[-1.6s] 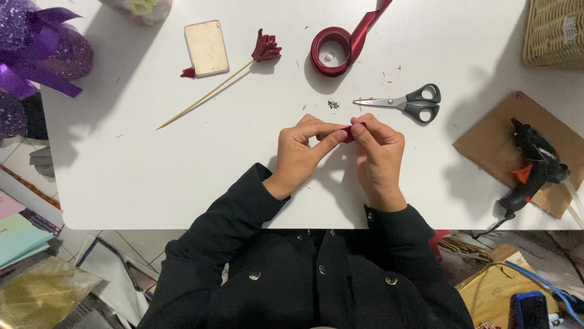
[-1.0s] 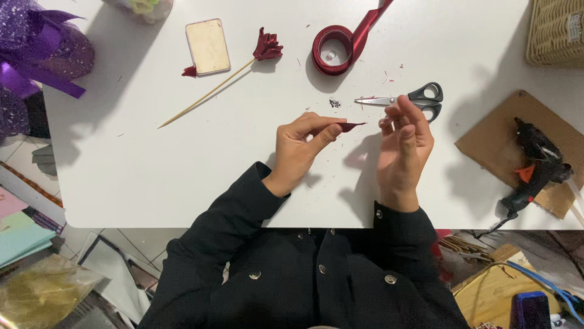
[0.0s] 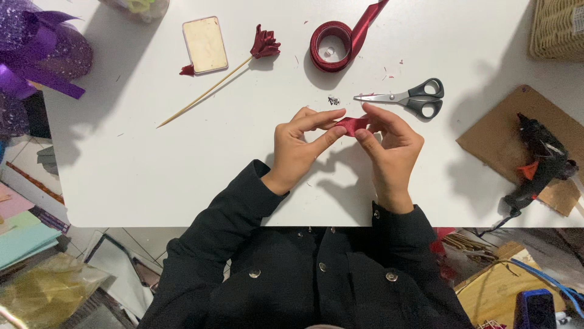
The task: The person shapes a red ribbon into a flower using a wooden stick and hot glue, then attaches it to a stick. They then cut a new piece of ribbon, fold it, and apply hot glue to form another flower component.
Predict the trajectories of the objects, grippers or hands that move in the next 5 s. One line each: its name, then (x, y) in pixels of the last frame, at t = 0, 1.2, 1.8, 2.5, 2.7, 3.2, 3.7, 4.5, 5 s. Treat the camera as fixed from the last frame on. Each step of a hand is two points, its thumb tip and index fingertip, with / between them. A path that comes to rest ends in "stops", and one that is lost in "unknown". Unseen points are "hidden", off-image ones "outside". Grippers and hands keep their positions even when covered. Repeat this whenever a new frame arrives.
small red ribbon piece: (351, 125) (352, 129) (350, 130) (347, 126) (349, 127) (345, 124) (354, 132) (342, 125) (340, 132)
left hand: (345, 130)/(342, 112) (346, 127)/(343, 122) (347, 127)/(347, 122) (338, 122)/(337, 107) (340, 124)/(340, 115) (343, 128)/(339, 117) (349, 137)/(345, 127) (341, 126)/(335, 112) (347, 132)/(345, 119)
right hand: (351, 128)/(367, 104) (349, 125)/(359, 113) (353, 122)/(357, 121) (395, 126)/(385, 90) (371, 127)/(359, 108) (347, 133)/(375, 93) (364, 119)/(366, 121) (344, 129)/(354, 111) (351, 123)/(359, 106)

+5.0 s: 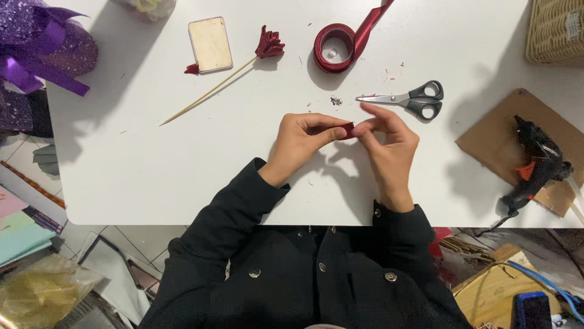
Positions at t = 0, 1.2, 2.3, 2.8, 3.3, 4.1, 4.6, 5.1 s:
small red ribbon piece: (344, 131) (334, 120) (326, 123) (325, 121) (324, 119) (334, 120) (338, 126) (338, 128)
black-handled scissors: (406, 100) (386, 139) (356, 149) (356, 148) (356, 147) (364, 149) (358, 147) (356, 146)
left hand: (351, 131)/(349, 118) (345, 127)/(342, 114) (342, 127)/(338, 128) (338, 124)/(335, 125) (338, 121)/(334, 124) (342, 125)/(340, 117) (337, 122)/(338, 120) (338, 124)/(338, 124)
right hand: (355, 123)/(362, 105) (377, 162)/(389, 139) (350, 177)/(358, 155) (350, 176)/(358, 155) (351, 174)/(357, 156) (357, 177)/(358, 151) (355, 175)/(359, 151) (351, 173)/(357, 151)

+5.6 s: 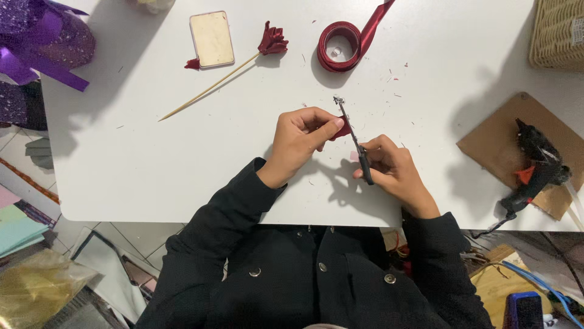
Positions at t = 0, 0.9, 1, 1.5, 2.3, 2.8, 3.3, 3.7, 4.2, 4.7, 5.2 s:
small red ribbon piece: (340, 127) (344, 118) (345, 118) (358, 136) (362, 124) (356, 122) (364, 125) (369, 129) (362, 127) stops
black-handled scissors: (358, 146) (426, 116) stops
black hot glue gun: (543, 164) (543, 164) (543, 164) (543, 164) (543, 164) (550, 164) outside (565, 158) (430, 179) (427, 171) (423, 171)
left hand: (339, 123)/(340, 123) (342, 123)/(344, 107) (343, 123)/(344, 110) (356, 141)/(355, 134) (353, 131)/(354, 125) (349, 128)/(346, 112) (355, 132)/(354, 122) (359, 135)/(359, 125) (356, 133)/(354, 126) stops
right hand: (353, 171)/(359, 150) (432, 138)/(447, 122) (429, 143)/(443, 124) (357, 136)/(361, 127) (552, 172)/(562, 187) (534, 180)/(534, 203) (547, 164)/(581, 178) (508, 176)/(531, 158) (403, 188)/(411, 174) (407, 179)/(411, 169) (406, 180)/(411, 170)

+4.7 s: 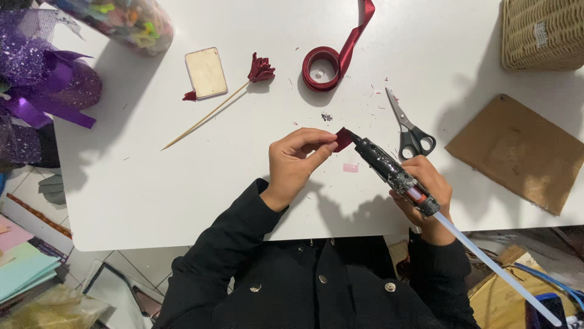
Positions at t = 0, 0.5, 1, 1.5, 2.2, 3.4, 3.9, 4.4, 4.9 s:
small red ribbon piece: (342, 139) (343, 140) (342, 138) (340, 136) (336, 133) (328, 132) (335, 135) stops
black hot glue gun: (397, 177) (396, 177) (395, 178) (394, 177) (399, 173) (523, 165) stops
left hand: (335, 146)/(333, 138) (336, 146)/(334, 139) (335, 145)/(333, 138) (335, 144)/(332, 137) (331, 137)/(323, 120) (330, 136)/(325, 125) (333, 140)/(331, 129) stops
right hand: (392, 187)/(396, 176) (391, 187)/(397, 177) (391, 185)/(396, 179) (394, 185)/(398, 180) (397, 182)/(405, 178) (344, 136)/(350, 127) (338, 135)/(346, 128) (338, 135)/(342, 132) (338, 134)/(337, 132)

